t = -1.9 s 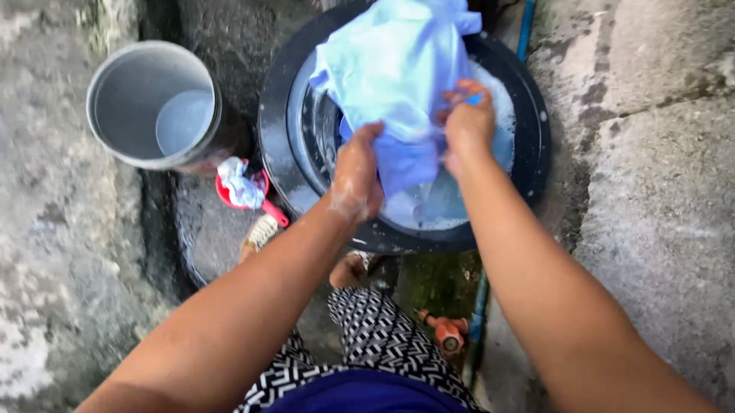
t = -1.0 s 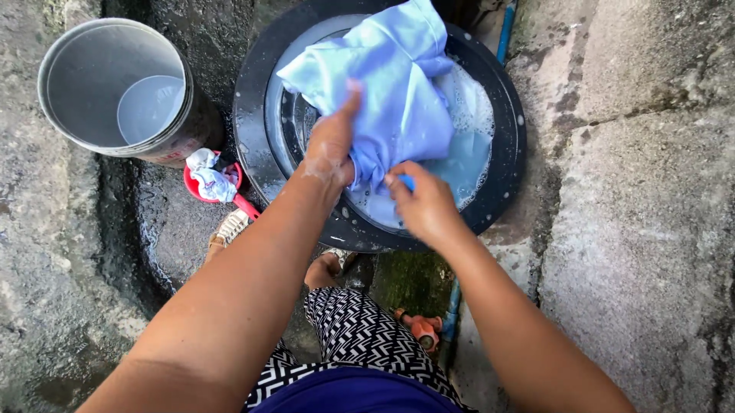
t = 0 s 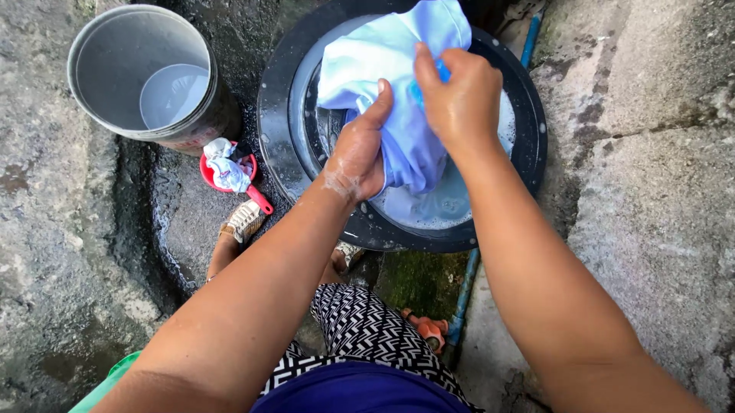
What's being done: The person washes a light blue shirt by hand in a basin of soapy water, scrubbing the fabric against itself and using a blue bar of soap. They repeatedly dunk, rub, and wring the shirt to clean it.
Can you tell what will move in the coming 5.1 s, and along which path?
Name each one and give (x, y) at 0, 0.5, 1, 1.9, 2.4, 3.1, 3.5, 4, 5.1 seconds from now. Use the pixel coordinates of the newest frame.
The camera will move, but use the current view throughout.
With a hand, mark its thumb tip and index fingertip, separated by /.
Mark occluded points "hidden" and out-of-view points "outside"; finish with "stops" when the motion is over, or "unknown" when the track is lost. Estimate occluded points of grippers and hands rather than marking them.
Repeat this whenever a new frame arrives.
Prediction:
light blue shirt: (388, 86) (385, 86) (398, 93) (393, 77) (397, 68) (526, 168) (563, 124) (431, 120) (432, 99)
blue soap bar: (432, 80) (426, 76) (470, 92) hidden hidden hidden (729, 175) (502, 171) hidden
left hand: (379, 83)/(422, 96) (382, 88)/(424, 101) (378, 86)/(420, 95) (392, 99)/(427, 105) (409, 100)/(429, 103) (614, 148)/(625, 169) (477, 72)/(497, 75) (326, 106)/(373, 102) (433, 148)/(439, 155)
right hand: (428, 43)/(447, 82) (425, 45)/(447, 71) (487, 36)/(466, 81) (398, 87)/(401, 76) (446, 80)/(441, 84) (590, 132)/(564, 115) (684, 140)/(657, 101) (535, 154)/(527, 141) (440, 94)/(443, 90)

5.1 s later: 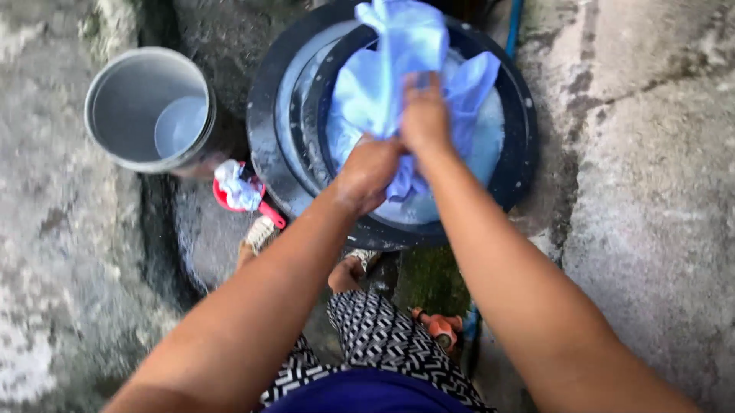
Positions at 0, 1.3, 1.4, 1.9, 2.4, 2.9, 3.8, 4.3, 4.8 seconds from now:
light blue shirt: (402, 86) (430, 123) (426, 109) (423, 103) (431, 101) (446, 91) (474, 88) (448, 109) (443, 107)
blue soap bar: hidden hidden (527, 177) (482, 143) (460, 126) hidden hidden (505, 101) (499, 101)
left hand: (407, 135)/(416, 141) (427, 75)/(448, 85) (350, 57)/(405, 58) (354, 94)/(396, 102) (366, 81)/(411, 91) (383, 99)/(409, 98) (418, 78)/(450, 97) (389, 92)/(433, 90) (415, 119)/(430, 139)
right hand: (411, 80)/(416, 76) (468, 123)/(467, 120) (499, 104)/(489, 101) (501, 114)/(481, 113) (488, 89)/(464, 105) (380, 98)/(397, 82) (430, 70)/(442, 67) (485, 77)/(462, 75) (405, 102)/(400, 99)

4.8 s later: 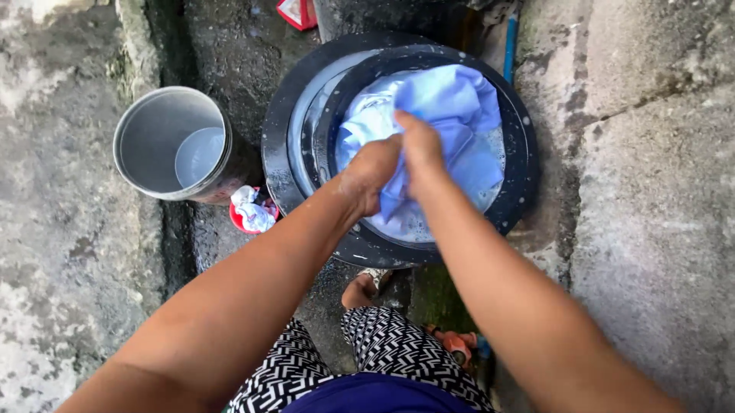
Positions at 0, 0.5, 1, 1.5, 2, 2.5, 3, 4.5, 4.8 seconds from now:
light blue shirt: (434, 120) (409, 129) (398, 113) (413, 145) (418, 136) (415, 138) (409, 135) (453, 136) (438, 129)
blue soap bar: (482, 110) (473, 107) (462, 104) (462, 104) (462, 104) (462, 104) (483, 128) hidden hidden
left hand: (408, 131)/(423, 150) (368, 65)/(391, 69) (387, 113)/(406, 125) (394, 92)/(412, 96) (401, 138)/(417, 146) (360, 121)/(395, 128) (351, 115)/(398, 119) (476, 136)/(507, 149) (462, 167)/(482, 153)
right hand: (399, 117)/(395, 115) (435, 126)/(436, 84) (386, 110)/(405, 116) (446, 85)/(443, 88) (457, 122)/(446, 116) (473, 113)/(452, 113) (479, 141)/(468, 130) (477, 153)/(473, 138) (458, 149)/(470, 126)

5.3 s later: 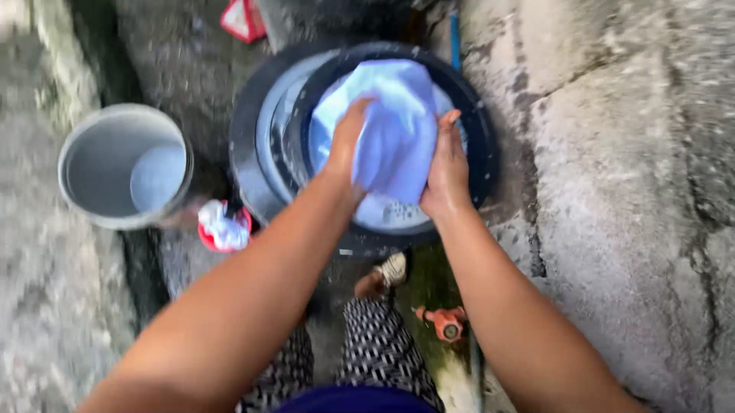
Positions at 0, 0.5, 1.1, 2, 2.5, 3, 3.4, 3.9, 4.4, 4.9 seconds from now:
light blue shirt: (388, 126) (344, 123) (338, 119) (352, 134) (373, 131) (361, 127) (339, 132) (354, 139) (338, 129) (360, 149)
blue soap bar: hidden hidden hidden (417, 100) (421, 98) (427, 95) (404, 93) (382, 91) stops
left hand: (373, 100)/(398, 105) (399, 206)/(405, 164) (377, 104)/(414, 116) (399, 133)/(408, 137) (363, 109)/(397, 119) (315, 98)/(351, 95) (346, 119)/(375, 134) (343, 94)/(361, 113) (370, 114)/(379, 127) (346, 111)/(353, 127)
right hand: (432, 130)/(412, 123) (374, 83)/(365, 78) (399, 118)/(397, 116) (385, 108)/(380, 106) (419, 33)/(405, 39) (413, 91)/(403, 85) (345, 78)/(355, 108) (398, 129)/(393, 117) (341, 97)/(360, 121) (375, 140)/(381, 115)

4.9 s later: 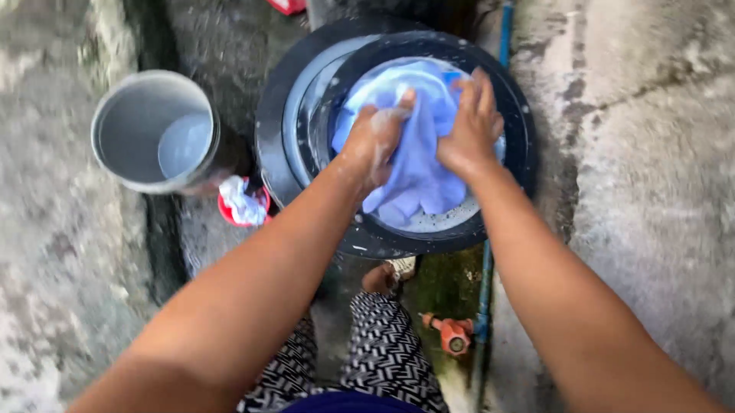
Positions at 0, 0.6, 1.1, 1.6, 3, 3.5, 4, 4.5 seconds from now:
light blue shirt: (411, 138) (400, 152) (399, 138) (386, 112) (414, 121) (428, 129) (429, 114) (412, 118)
blue soap bar: (452, 78) (456, 88) (457, 94) (401, 97) (476, 73) stops
left hand: (409, 96)/(409, 114) (413, 168)/(412, 133) (379, 108)/(395, 109) (402, 107)/(420, 101) (385, 72)/(420, 81) (401, 82)/(410, 101) (420, 36)/(428, 75) (427, 79)/(449, 95)
right hand: (427, 131)/(439, 105) (434, 109)/(425, 79) (462, 85)/(448, 84) (409, 92)/(406, 94) (454, 76)/(453, 100) (470, 132)/(474, 113) (427, 150)/(452, 113) (401, 103)/(421, 100)

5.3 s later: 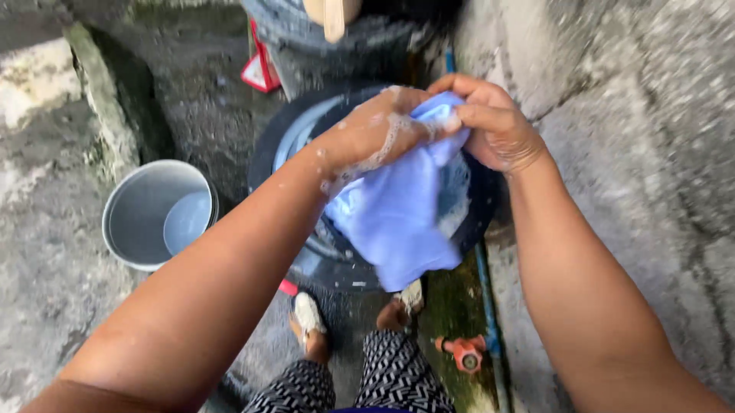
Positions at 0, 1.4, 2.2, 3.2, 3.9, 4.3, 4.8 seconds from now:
light blue shirt: (400, 201) (406, 170) (414, 145) (405, 175) (397, 168) (422, 153) (396, 188)
left hand: (452, 133)/(448, 124) (472, 128)/(451, 88) (476, 55)/(460, 54) (402, 12)/(422, 39) (453, 110)/(430, 123) (356, 54)/(385, 99) (394, 118)/(411, 132)
right hand: (462, 114)/(437, 96) (458, 68)/(446, 70) (483, 54)/(469, 48) (462, 86)/(447, 77) (467, 30)/(428, 68) (463, 105)/(462, 92) (425, 115)/(417, 134)

